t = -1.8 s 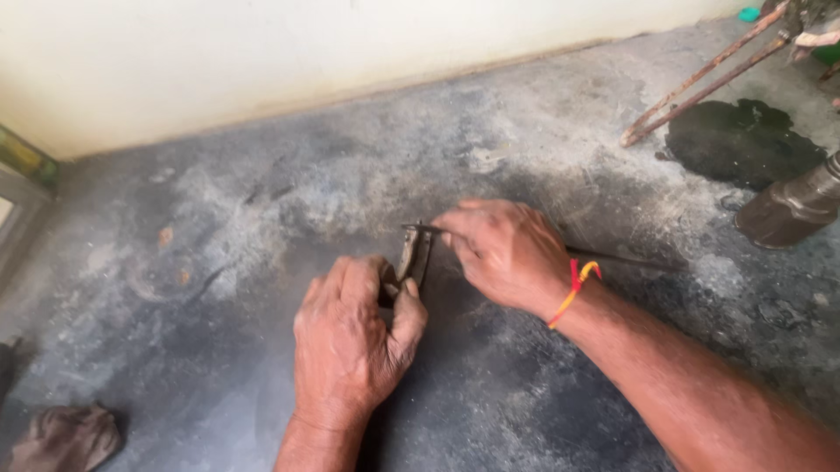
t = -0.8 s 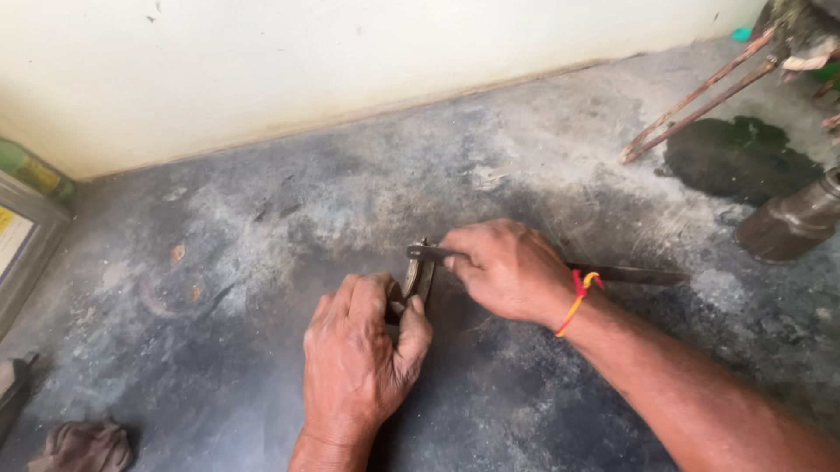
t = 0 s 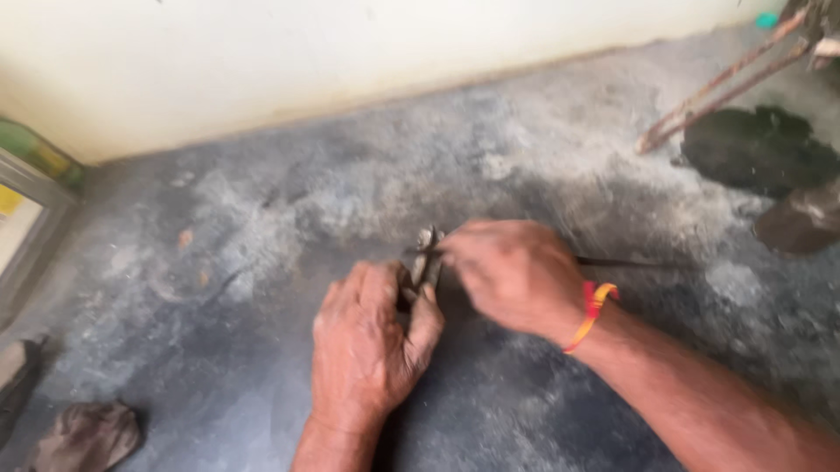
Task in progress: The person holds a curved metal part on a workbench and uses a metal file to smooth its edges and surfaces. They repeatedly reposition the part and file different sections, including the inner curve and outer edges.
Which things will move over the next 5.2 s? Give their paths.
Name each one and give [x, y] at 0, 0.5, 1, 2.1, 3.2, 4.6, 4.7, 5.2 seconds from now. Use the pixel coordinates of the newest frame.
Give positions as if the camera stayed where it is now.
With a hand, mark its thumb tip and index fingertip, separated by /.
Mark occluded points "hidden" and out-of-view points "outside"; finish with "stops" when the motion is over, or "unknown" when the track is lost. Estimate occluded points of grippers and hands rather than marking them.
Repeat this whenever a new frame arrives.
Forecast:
long flat metal file: [583, 261] [582, 267] [581, 253] [610, 263] [597, 259] stops
left hand: [423, 293]/[401, 284] [420, 293]/[399, 285] [423, 295]/[399, 288] [394, 295]/[386, 276] [432, 324]/[409, 284] [427, 334]/[409, 293] stops
right hand: [459, 259]/[448, 253] [452, 252]/[451, 235] [454, 242]/[460, 235] [468, 247]/[483, 254] [461, 251]/[461, 250] [458, 259]/[455, 246] [460, 269]/[465, 268] [456, 268]/[454, 259]

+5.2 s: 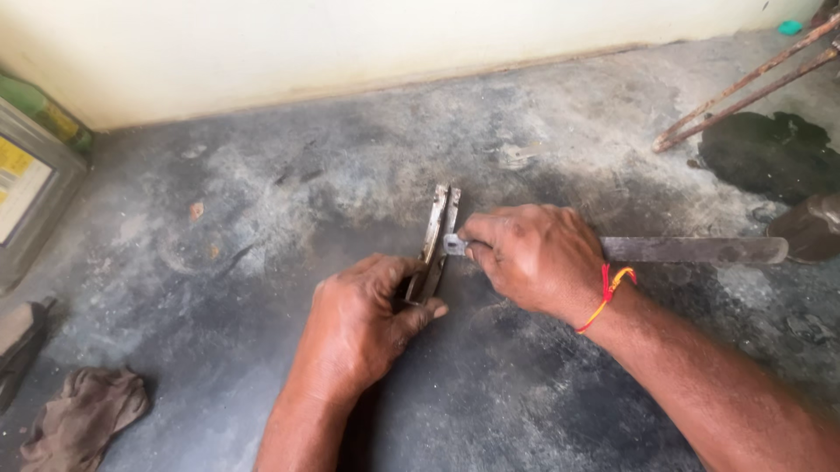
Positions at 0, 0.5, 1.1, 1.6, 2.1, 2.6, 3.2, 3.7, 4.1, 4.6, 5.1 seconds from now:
long flat metal file: [614, 249] [614, 248] [607, 248] [610, 252] [610, 256] [608, 255] [625, 269] [627, 286] [624, 272] [630, 279] [637, 301]
left hand: [444, 311]/[423, 275] [444, 311]/[425, 274] [437, 305]/[417, 272] [439, 308]/[417, 276] [455, 310]/[427, 287] [457, 311]/[431, 272] [465, 339]/[429, 281] [460, 341]/[433, 284] stops
right hand: [472, 248]/[470, 240] [470, 251]/[471, 249] [471, 238]/[473, 234] [472, 243]/[477, 236] [472, 249]/[471, 238] [476, 240]/[474, 226] [475, 276]/[468, 254] [476, 292]/[467, 268] [475, 284]/[462, 271] [484, 291]/[480, 271] [484, 317]/[477, 294]

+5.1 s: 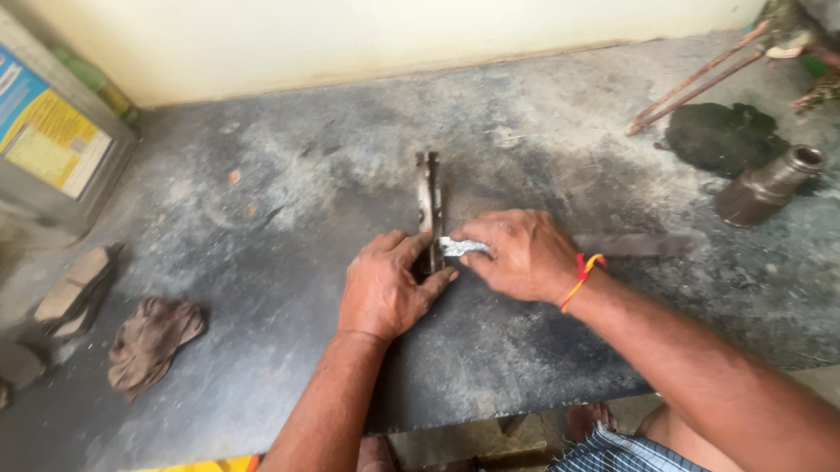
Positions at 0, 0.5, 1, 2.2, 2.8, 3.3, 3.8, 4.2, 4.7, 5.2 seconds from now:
curved metal brake shoe: [429, 210] [425, 202] [424, 198] [413, 213] [432, 206] [428, 200] stops
long flat metal file: [584, 244] [581, 253] [583, 251] [590, 238] [607, 235] [556, 230] [557, 237] [554, 251] [551, 261] [544, 255]
left hand: [451, 275]/[429, 234] [454, 269]/[416, 222] [368, 195]/[360, 181] [362, 193]/[347, 174] [392, 225]/[393, 230] [402, 249]/[403, 243] [401, 251]/[403, 243] [403, 250]/[405, 241] [398, 255]/[403, 244] [396, 254]/[400, 242]
right hand: [468, 259]/[463, 241] [471, 242]/[469, 215] [472, 237]/[476, 207] [471, 226]/[475, 198] [486, 217]/[498, 178] [442, 228]/[445, 211] [445, 227]/[450, 213] [438, 238]/[447, 226] [433, 243]/[442, 230] [429, 244]/[436, 228]

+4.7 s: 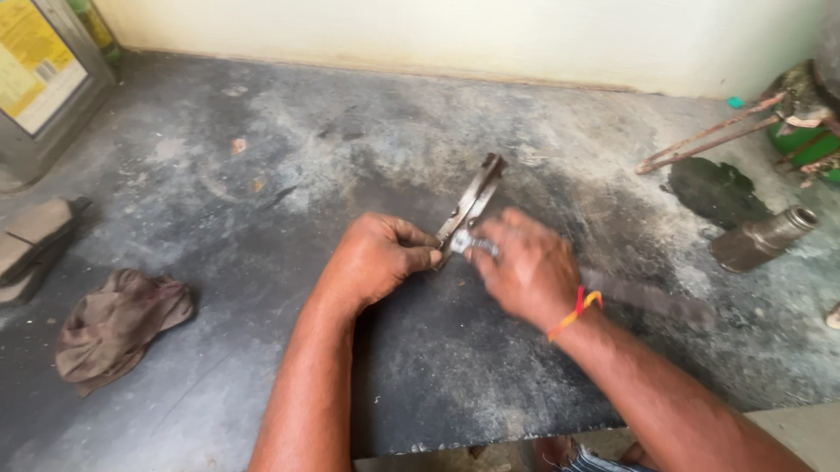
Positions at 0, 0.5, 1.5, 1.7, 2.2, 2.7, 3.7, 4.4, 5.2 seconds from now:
long flat metal file: [593, 285] [592, 278] [595, 273] [593, 276] [599, 278] [599, 236] [619, 231] stops
left hand: [434, 259]/[437, 249] [433, 259]/[436, 246] [437, 258]/[438, 248] [439, 259]/[440, 248] [439, 258]/[437, 250] [458, 244]/[449, 238] [403, 183]/[414, 198] [422, 188]/[407, 192] [446, 224]/[422, 203]
right hand: [470, 252]/[478, 240] [470, 252]/[477, 237] [475, 255]/[477, 240] [473, 257]/[477, 241] [478, 254]/[486, 240] [501, 189]/[508, 170] [506, 182]/[510, 166] [510, 187]/[510, 165] [500, 190]/[504, 163]

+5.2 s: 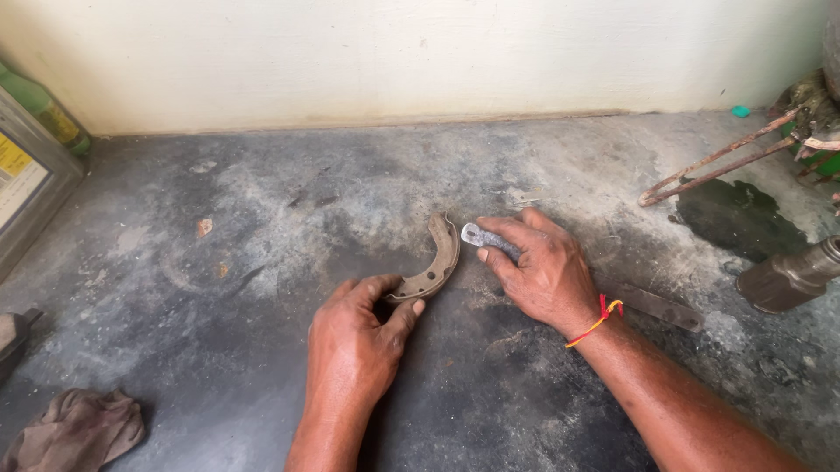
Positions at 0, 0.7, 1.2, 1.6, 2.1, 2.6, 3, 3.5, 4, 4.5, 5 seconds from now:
long flat metal file: [627, 295] [619, 298] [604, 292] [599, 278] [567, 223] [544, 224] [541, 241] [525, 252] [517, 264] [521, 269] [520, 270]
left hand: [422, 304]/[396, 279] [445, 328]/[417, 307] [434, 321]/[418, 302] [431, 320]/[414, 310] [428, 317]/[423, 299] [427, 318]/[424, 299] [420, 322]/[416, 307] stops
right hand: [483, 254]/[485, 222] [484, 255]/[482, 233] [474, 266]/[475, 250] [476, 267]/[477, 254] [481, 268]/[469, 264] [465, 284]/[453, 287] [465, 286]/[450, 279] [454, 297]/[436, 291] [437, 296]/[424, 294] [453, 304]/[428, 292] [448, 300]/[435, 295]

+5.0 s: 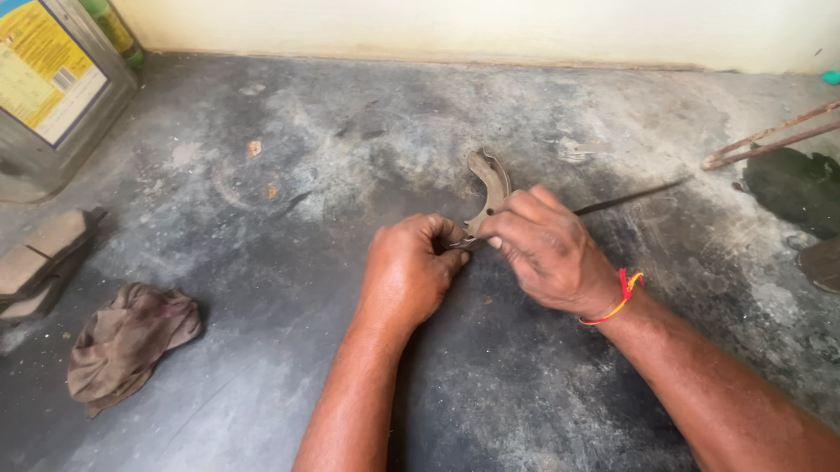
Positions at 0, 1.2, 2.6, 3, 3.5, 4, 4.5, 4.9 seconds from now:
long flat metal file: [580, 211] [584, 206] [570, 219] [579, 211] [591, 202] [659, 195] [803, 154] [685, 200]
left hand: [465, 256]/[462, 244] [467, 257]/[461, 247] [467, 257]/[459, 240] [466, 256]/[459, 242] [465, 256]/[460, 239] [467, 259]/[460, 245] [478, 250]/[461, 221] [513, 277]/[503, 237]
right hand: [497, 238]/[486, 231] [494, 235]/[487, 224] [488, 241]/[467, 239] [488, 245]/[466, 237] [517, 241]/[488, 228] [550, 188]/[547, 188] [827, 131]/[789, 128] outside/[788, 133]

